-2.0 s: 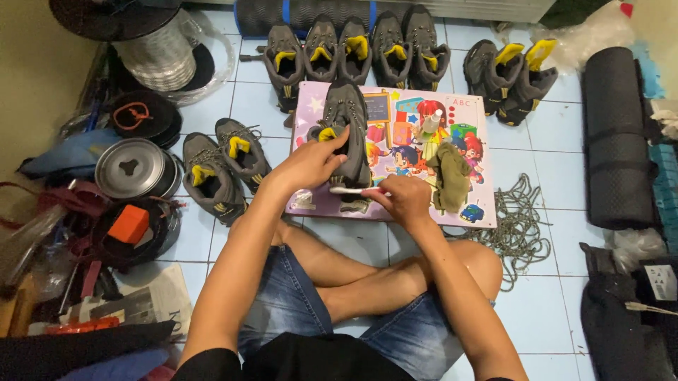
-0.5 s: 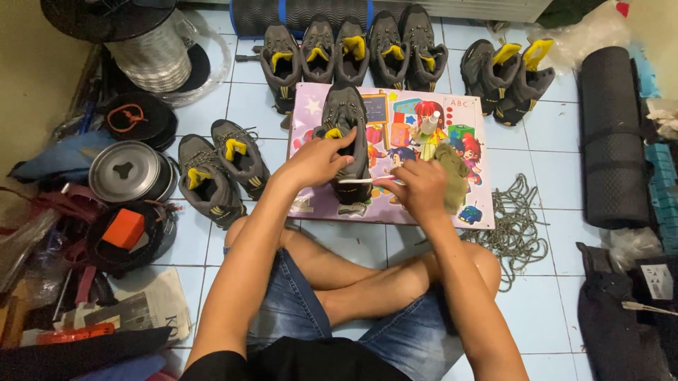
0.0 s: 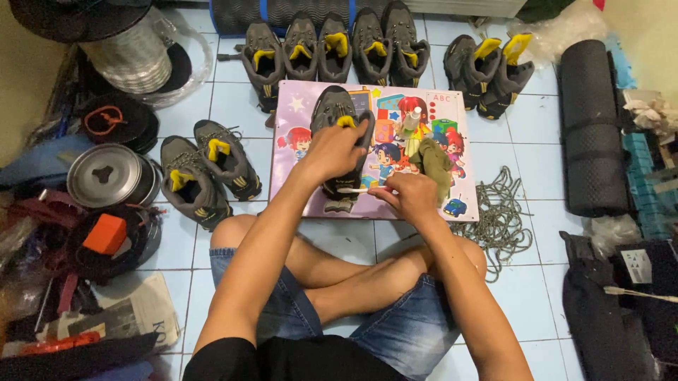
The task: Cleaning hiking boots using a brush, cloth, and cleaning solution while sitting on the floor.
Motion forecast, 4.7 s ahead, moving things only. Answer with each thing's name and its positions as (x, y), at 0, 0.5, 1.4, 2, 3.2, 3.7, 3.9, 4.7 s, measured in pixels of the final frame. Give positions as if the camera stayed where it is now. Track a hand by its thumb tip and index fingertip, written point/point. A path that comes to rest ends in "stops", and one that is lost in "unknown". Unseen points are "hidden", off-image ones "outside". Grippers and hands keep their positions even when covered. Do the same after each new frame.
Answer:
grey and yellow hiking boot: (342, 138) (348, 135) (337, 136) (357, 108) (340, 95) (334, 85) (333, 89) (309, 92)
white toothbrush: (366, 190) (370, 150) (366, 157) (405, 140) (357, 118) (339, 95) (357, 61) (347, 111)
left hand: (364, 150)/(367, 123) (373, 108)/(375, 91) (358, 105)/(362, 91) (346, 61)/(330, 15) (310, 75)/(306, 62) (304, 75)/(304, 54) (305, 83)/(302, 61) (281, 97)/(265, 79)
right hand: (371, 190)/(390, 191) (379, 153)/(386, 153) (375, 159)/(382, 161) (414, 167)/(414, 148) (371, 146)/(365, 128) (367, 124)/(351, 103) (378, 102)/(371, 71) (360, 138)/(353, 116)

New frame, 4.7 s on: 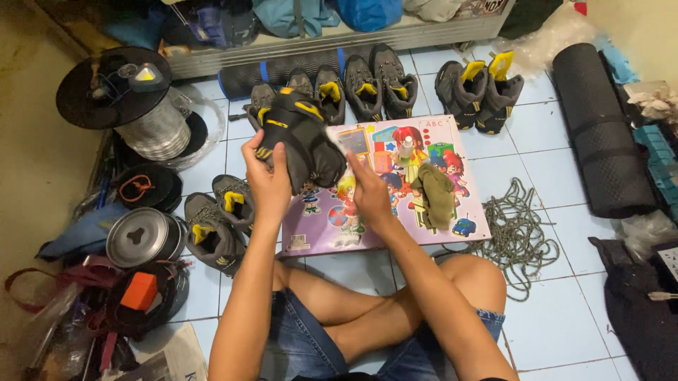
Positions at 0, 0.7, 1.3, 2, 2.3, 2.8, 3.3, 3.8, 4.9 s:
grey and yellow hiking boot: (303, 142) (283, 178) (275, 186) (280, 185) (281, 185) (278, 190) (275, 191) (276, 193) (317, 172)
white toothbrush: (343, 151) (310, 191) (308, 205) (293, 179) (330, 176) (329, 190) (333, 170) (337, 176) (401, 186)
olive green cloth: (436, 194) (436, 194) (436, 194) (436, 194) (436, 194) (436, 194) (436, 194) (436, 194) (433, 176)
left hand: (278, 151)/(263, 137) (264, 198)/(238, 188) (256, 211)/(232, 208) (275, 217)/(245, 213) (275, 216)/(245, 215) (261, 222)/(236, 224) (260, 224)/(235, 225) (264, 227)/(238, 227) (275, 119)/(243, 139)
right hand: (359, 174)/(349, 155) (326, 217)/(313, 197) (331, 226)/(315, 211) (321, 199)/(296, 181) (348, 203)/(331, 185) (345, 216)/(331, 195) (342, 196)/(334, 171) (340, 198)/(338, 177) (424, 194)/(427, 180)

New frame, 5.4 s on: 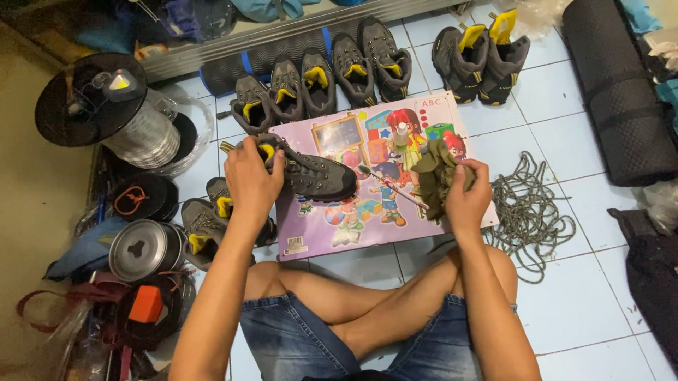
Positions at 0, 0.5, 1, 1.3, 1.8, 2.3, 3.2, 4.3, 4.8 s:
grey and yellow hiking boot: (305, 174) (322, 197) (321, 199) (322, 198) (312, 196) (313, 198) (321, 201) (315, 201) (322, 202)
olive green cloth: (438, 176) (425, 179) (310, 174) (297, 162) (334, 182) (324, 187) (318, 189) (325, 179) (337, 172)
left hand: (279, 156)/(258, 146) (290, 177)/(289, 161) (292, 171)/(298, 147) (284, 174)/(296, 144) (289, 170)/(297, 154) (290, 172)/(296, 153) (285, 167)/(296, 159) (306, 171)/(303, 168) (307, 171)/(302, 169)
right hand: (462, 168)/(462, 162) (462, 177)/(460, 171) (314, 179)/(310, 175) (306, 190)/(299, 165) (336, 197)/(323, 175) (330, 219)/(314, 200) (319, 220)/(293, 201) (337, 185)/(332, 182) (354, 186)/(328, 174)

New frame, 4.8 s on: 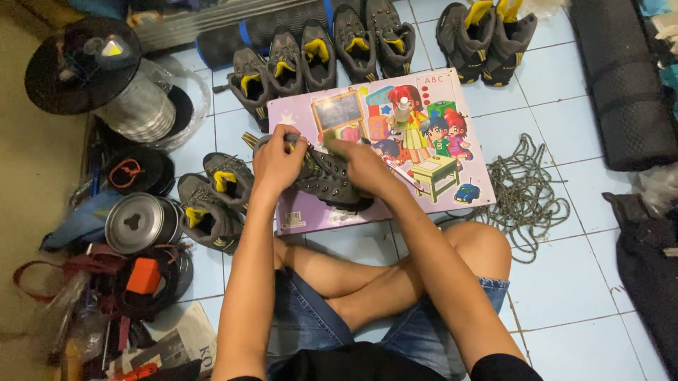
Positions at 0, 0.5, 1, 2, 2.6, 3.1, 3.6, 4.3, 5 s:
grey and yellow hiking boot: (318, 174) (319, 176) (312, 180) (291, 193) (285, 196) (303, 192) (296, 188) (295, 188) (298, 182)
olive green cloth: (334, 143) (361, 168) (358, 165) (250, 144) (254, 158) (268, 164) (343, 171) (336, 157) (341, 164)
left hand: (304, 141)/(299, 139) (306, 141)/(301, 139) (288, 170)/(285, 158) (272, 207)/(267, 193) (274, 212)/(267, 197) (273, 212)/(266, 200) (271, 205)/(266, 195) (273, 203)/(268, 191) (275, 190)/(272, 183)
right hand: (351, 159)/(325, 146) (361, 192)/(351, 174) (346, 178)/(337, 162) (257, 141)/(239, 124) (262, 168)/(255, 168) (275, 186)/(261, 174) (354, 184)/(352, 185) (289, 159)/(284, 156) (346, 192)/(333, 173)

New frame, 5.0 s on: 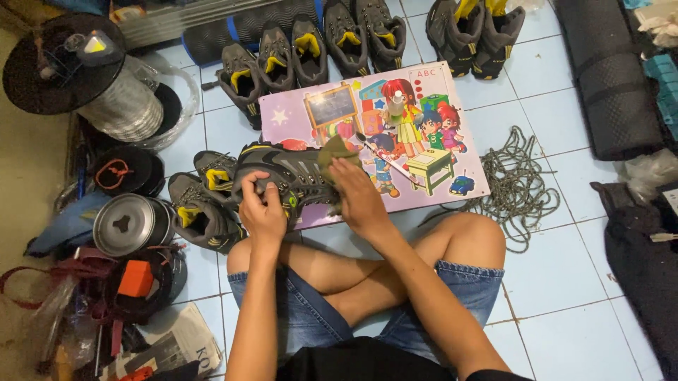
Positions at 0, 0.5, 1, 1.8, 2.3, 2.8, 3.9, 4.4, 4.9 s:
grey and yellow hiking boot: (295, 178) (297, 177) (297, 174) (297, 165) (302, 169) (305, 166) stops
olive green cloth: (337, 159) (363, 186) (349, 174) (356, 186) (355, 173) (334, 168) (311, 166) stops
left hand: (271, 186)/(268, 179) (269, 183)/(265, 175) (268, 185)/(266, 178) (294, 193)/(255, 151) (292, 178)/(277, 167) (294, 163)/(286, 152) (284, 158)/(283, 131) (284, 166)/(285, 138) (285, 163)/(282, 133)
right hand: (342, 187)/(330, 168) (374, 184)/(370, 190) (358, 199)/(346, 176) (360, 219)/(346, 197) (368, 204)/(354, 181) (344, 172)/(333, 147) (326, 182)/(308, 161) (329, 189)/(303, 172) (327, 179)/(302, 154)

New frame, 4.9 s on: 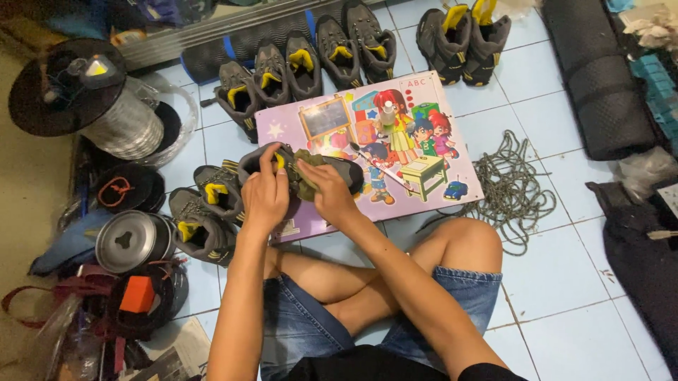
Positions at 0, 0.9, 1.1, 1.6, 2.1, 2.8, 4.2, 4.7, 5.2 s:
grey and yellow hiking boot: (302, 173) (308, 173) (307, 175) (310, 175) (303, 175) (295, 170) (284, 175) (274, 179) (266, 181)
olive green cloth: (305, 174) (336, 177) (363, 187) (361, 185) (380, 190) (315, 199) (327, 146) (278, 136) (271, 149)
left hand: (281, 173)/(277, 144) (300, 175)/(277, 168) (301, 175)/(280, 174) (301, 172)/(283, 169) (285, 191)/(272, 177) (299, 163)/(284, 179) (255, 155)/(266, 171) (251, 155)/(262, 174) (233, 155)/(248, 172)
right hand: (323, 188)/(298, 164) (351, 207)/(327, 188) (371, 182)/(349, 169) (370, 196)/(366, 170) (388, 179)/(385, 171) (320, 190)/(318, 178) (336, 160)/(332, 139) (291, 155)/(271, 135) (282, 168)/(260, 147)

